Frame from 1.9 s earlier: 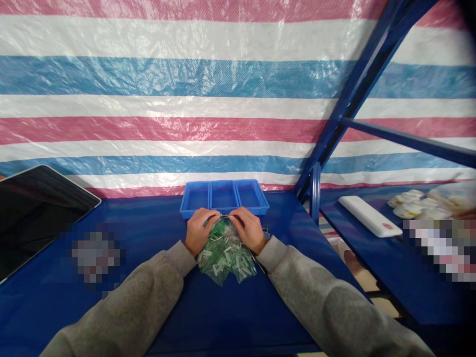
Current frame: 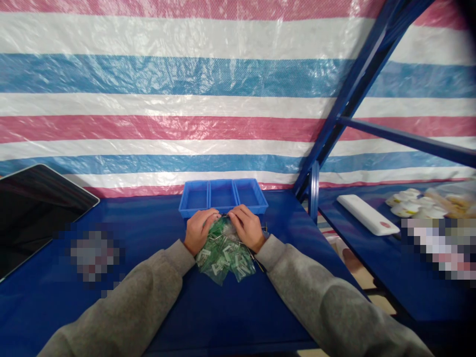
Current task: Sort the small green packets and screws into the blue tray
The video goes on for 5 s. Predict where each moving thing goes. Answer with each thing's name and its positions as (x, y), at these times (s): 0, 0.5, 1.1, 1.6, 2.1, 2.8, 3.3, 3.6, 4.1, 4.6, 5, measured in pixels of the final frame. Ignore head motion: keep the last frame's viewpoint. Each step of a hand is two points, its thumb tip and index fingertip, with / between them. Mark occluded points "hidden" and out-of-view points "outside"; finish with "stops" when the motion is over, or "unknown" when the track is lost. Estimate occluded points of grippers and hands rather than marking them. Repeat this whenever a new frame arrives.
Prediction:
thin metal screw: (223, 215) (225, 216) (226, 214) (224, 215) (224, 216) (223, 217) (222, 214) (223, 213) (223, 219) (217, 205) (203, 202)
left hand: (214, 217)/(220, 214) (220, 221)/(226, 218) (219, 220)/(225, 215) (218, 218)/(221, 214) (218, 219)/(221, 218) (217, 219)/(218, 219) (216, 218)/(220, 213) (216, 219)/(223, 211) (220, 220)/(221, 221) (212, 210)/(214, 208) (200, 198)/(201, 193)

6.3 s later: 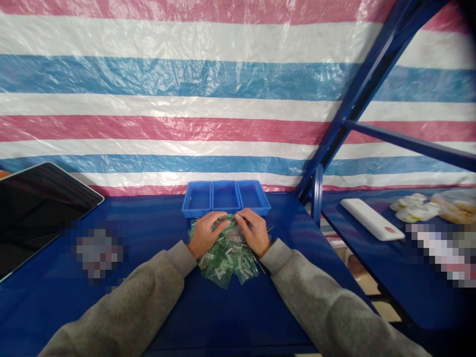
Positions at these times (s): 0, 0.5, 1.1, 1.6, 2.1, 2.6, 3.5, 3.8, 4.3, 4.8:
right hand: (238, 217)/(233, 220) (237, 219)/(234, 220) (235, 221)/(235, 223) stops

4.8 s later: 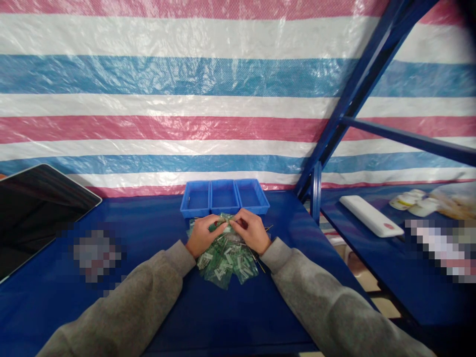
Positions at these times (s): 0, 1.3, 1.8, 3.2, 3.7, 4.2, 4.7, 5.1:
small green packet: (226, 220) (228, 214) (228, 215) (228, 217) (231, 201) (225, 200) stops
left hand: (227, 225)/(226, 226) (225, 223)/(220, 206) (224, 223)/(220, 208) (225, 224)/(224, 221) (216, 215)/(209, 197) (217, 217)/(219, 211) (219, 217)/(223, 217) (220, 217)/(224, 216)
right hand: (231, 222)/(235, 227) (230, 222)/(234, 227) (229, 224)/(231, 226) (230, 223)/(232, 226) (236, 213)/(234, 211) (238, 218)/(234, 215) (235, 219)/(233, 218) (234, 218)/(233, 220)

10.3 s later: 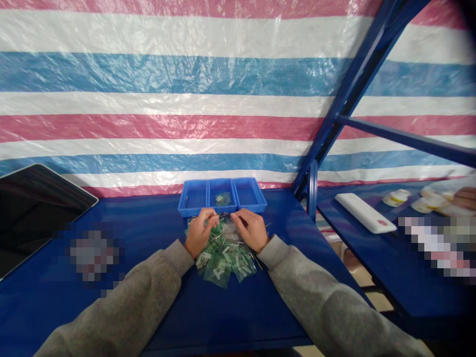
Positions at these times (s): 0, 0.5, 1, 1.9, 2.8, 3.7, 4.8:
thin metal screw: (225, 215) (225, 219) (224, 219) (223, 218) (191, 193) stops
small clear packet: hidden hidden hidden hidden (232, 229) (228, 220) (228, 223)
right hand: (234, 217)/(232, 222) (235, 219)/(227, 216) (231, 222)/(226, 223) (230, 223)/(225, 226) (232, 234)/(233, 229) (231, 222)/(229, 216) (229, 223)/(230, 227)

